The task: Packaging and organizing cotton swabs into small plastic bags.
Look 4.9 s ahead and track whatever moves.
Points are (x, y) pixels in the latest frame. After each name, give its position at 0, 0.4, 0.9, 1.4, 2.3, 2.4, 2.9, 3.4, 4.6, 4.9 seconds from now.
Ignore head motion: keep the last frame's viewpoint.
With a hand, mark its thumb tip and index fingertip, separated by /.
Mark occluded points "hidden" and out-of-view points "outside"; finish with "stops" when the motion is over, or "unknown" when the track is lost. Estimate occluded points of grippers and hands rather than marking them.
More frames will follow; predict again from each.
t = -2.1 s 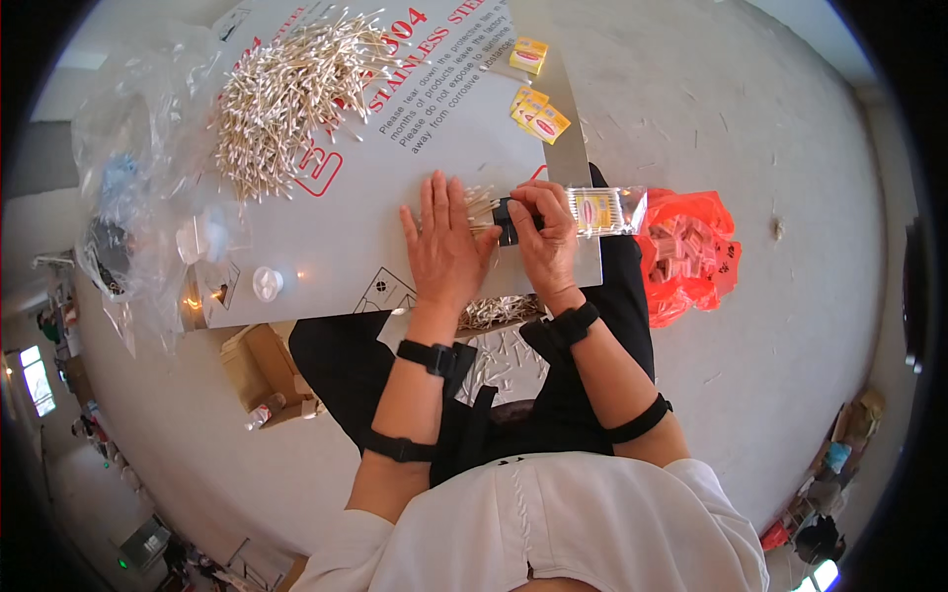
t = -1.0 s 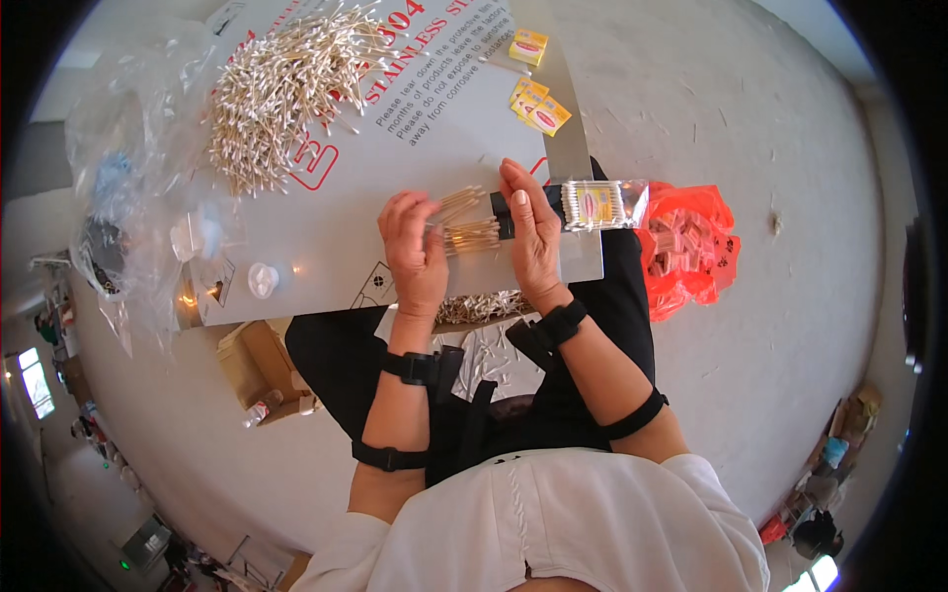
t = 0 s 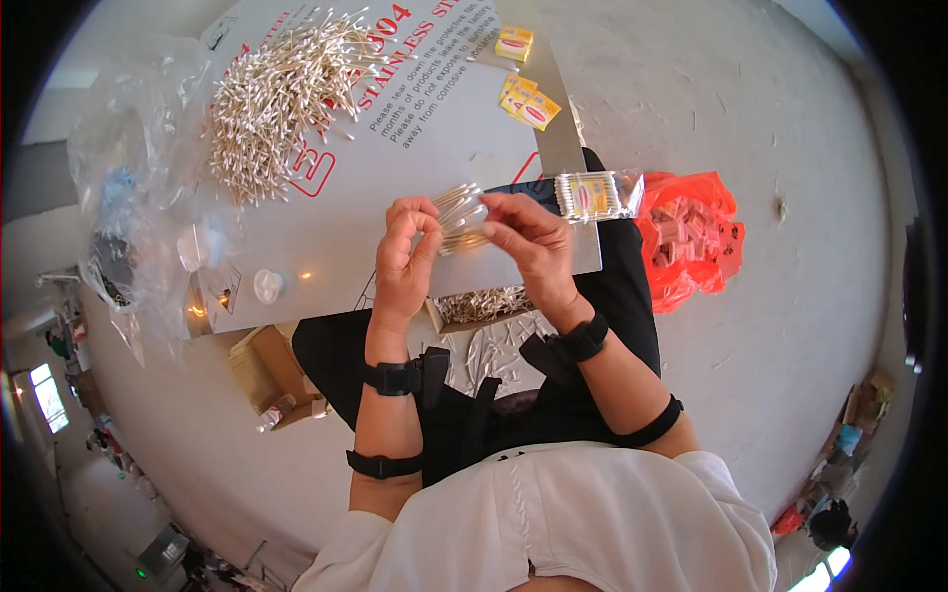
single cotton swab: (462, 229) (455, 256) (485, 276) (481, 299) hidden hidden hidden hidden hidden hidden
left hand: (442, 232)/(432, 236) (451, 243)/(450, 251) (477, 291)/(475, 291) (478, 287)/(475, 284) (453, 281)/(454, 277) (449, 274)/(453, 271) (452, 262)/(449, 237) (492, 248)/(435, 202) (453, 215)/(418, 173) (458, 252)/(437, 202)
right hand: (491, 225)/(488, 197) (452, 265)/(452, 257) (482, 284)/(486, 282) (483, 311)/(481, 300) (503, 279)/(499, 269) (504, 275)/(498, 267) (504, 277)/(496, 272) (509, 276)/(501, 273) (504, 184)/(490, 159) (528, 185)/(506, 165)

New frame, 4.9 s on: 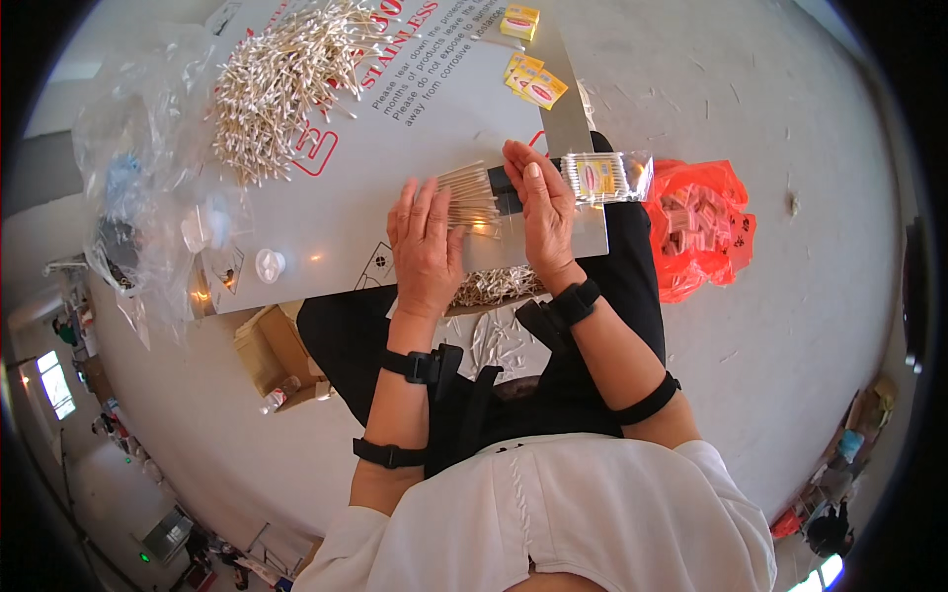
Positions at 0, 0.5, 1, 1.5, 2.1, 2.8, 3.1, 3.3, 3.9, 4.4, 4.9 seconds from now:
row of cotton swabs: (470, 198) (479, 210) (467, 206) (469, 194) (471, 197) (466, 206) (474, 204) (480, 202) (494, 202) (493, 203) (480, 195)
left hand: (463, 232)/(442, 181) (498, 249)/(451, 193) (455, 220)/(409, 179) (507, 242)/(475, 185) (435, 178)/(435, 149) (401, 201)/(381, 171) (432, 182)/(423, 150) (434, 180)/(429, 147) (476, 191)/(473, 185) (474, 194)/(471, 190) (483, 234)/(483, 222)
right hand: (534, 164)/(513, 144) (529, 165)/(508, 148) (531, 187)/(524, 160) (533, 185)/(522, 161) (495, 141)/(488, 121) (530, 175)/(521, 145) (505, 172)/(501, 144) (520, 167)/(509, 141) (525, 236)/(527, 233) (522, 237)/(523, 230) (516, 223)/(510, 210)

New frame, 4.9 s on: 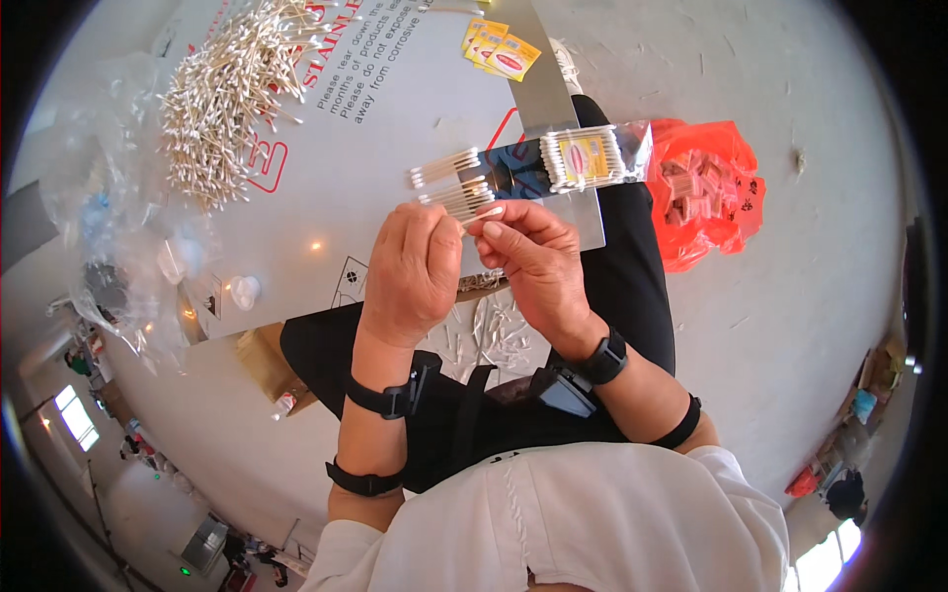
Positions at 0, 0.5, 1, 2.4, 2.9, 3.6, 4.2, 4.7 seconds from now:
single cotton swab: (481, 216) (487, 253) hidden hidden hidden hidden hidden hidden
left hand: (454, 239)/(451, 227) (468, 277)/(467, 269) (466, 302)/(466, 294) (441, 202)/(437, 207) (440, 203)/(443, 199) (392, 200)/(398, 181) (432, 192)/(435, 158) (393, 190)/(368, 148)
right hand: (490, 224)/(482, 208) (500, 245)/(485, 256) (572, 238)/(558, 235) (491, 238)/(489, 226) (496, 185)/(497, 181) (501, 274)/(505, 264) (477, 247)/(463, 239) (502, 161)/(493, 121)

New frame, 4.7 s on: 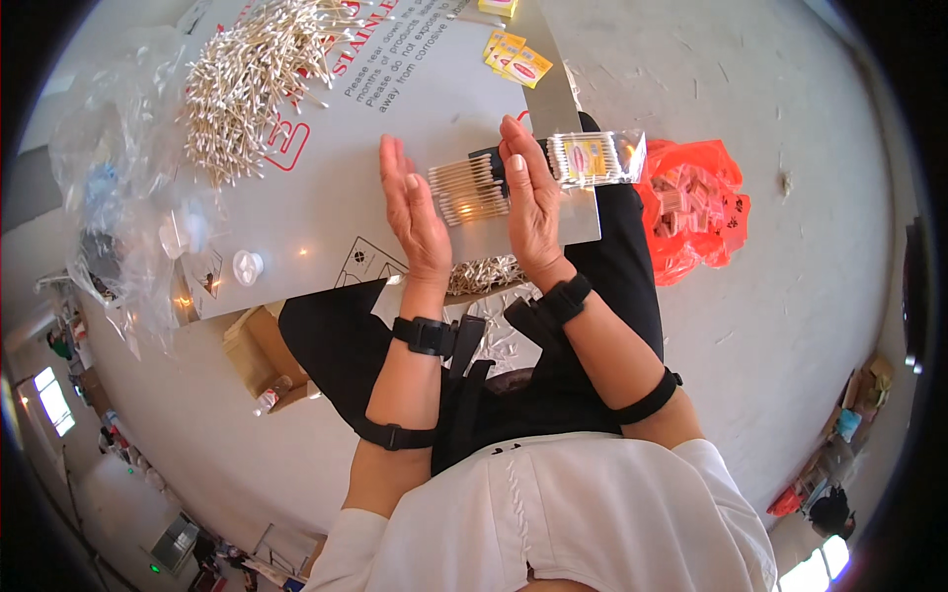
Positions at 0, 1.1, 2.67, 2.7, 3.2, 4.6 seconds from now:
row of cotton swabs: (468, 189) (484, 181) hidden hidden hidden (488, 198)
left hand: (413, 173)/(389, 137) (510, 234)/(463, 162) unknown
right hand: (512, 157)/(505, 123) (518, 206)/(514, 202) (510, 199)/(507, 184) (510, 199)/(507, 184) (509, 193)/(505, 178) (475, 121)/(477, 116)

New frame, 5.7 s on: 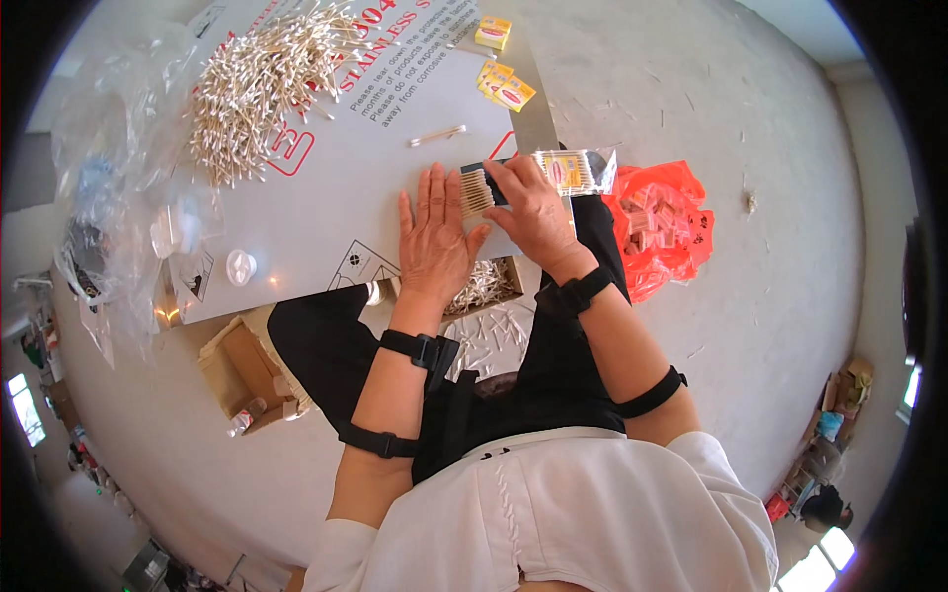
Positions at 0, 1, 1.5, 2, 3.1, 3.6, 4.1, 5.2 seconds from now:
small clear swab bag with yellow label: (572, 173) (555, 173) (563, 173) (557, 177) (586, 165) (591, 167) (590, 171) (542, 249)
right hand: (489, 212)/(490, 168) (541, 217)/(559, 148) (559, 190)/(582, 138) (582, 157)/(580, 148) (569, 170)/(567, 152) (551, 162)/(550, 144) (562, 160)/(557, 146) (517, 205)/(501, 209)

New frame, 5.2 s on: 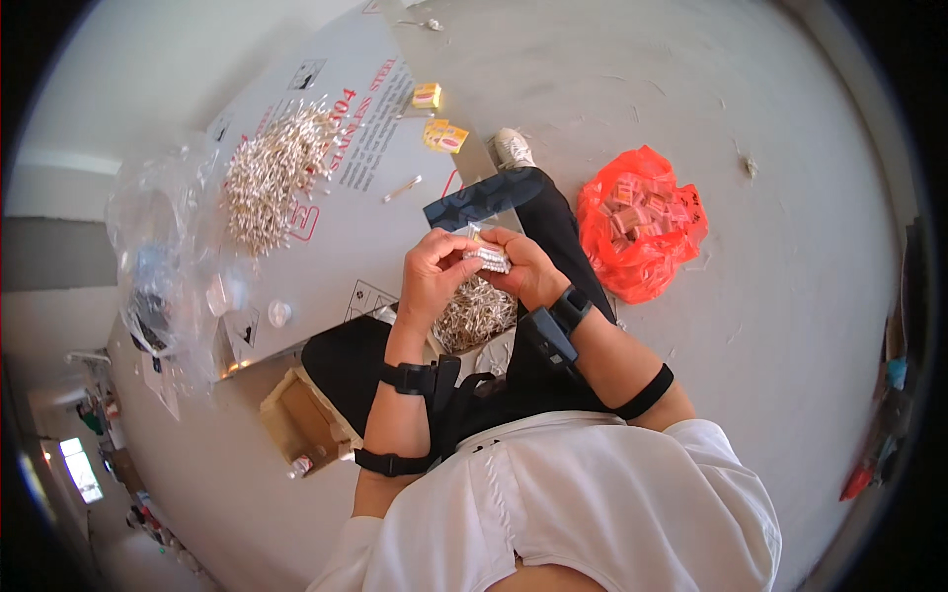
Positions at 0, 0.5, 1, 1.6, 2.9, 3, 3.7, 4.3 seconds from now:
small clear swab bag with yellow label: (487, 255) (471, 244) (468, 237) (465, 229) (449, 243) stops
left hand: (478, 264)/(476, 250) (449, 249)/(443, 255) (471, 233)/(460, 228) (461, 219)/(454, 219) (429, 244)/(430, 234) (430, 246)/(432, 235) (435, 246)/(434, 248) (443, 255)/(444, 245)
right hand: (481, 229)/(470, 235) (484, 236)/(491, 235) (474, 230)/(476, 228) (472, 216)/(475, 216) (459, 244)/(462, 233) (461, 240)/(462, 232) (464, 243)/(459, 237) (465, 248)/(462, 243)

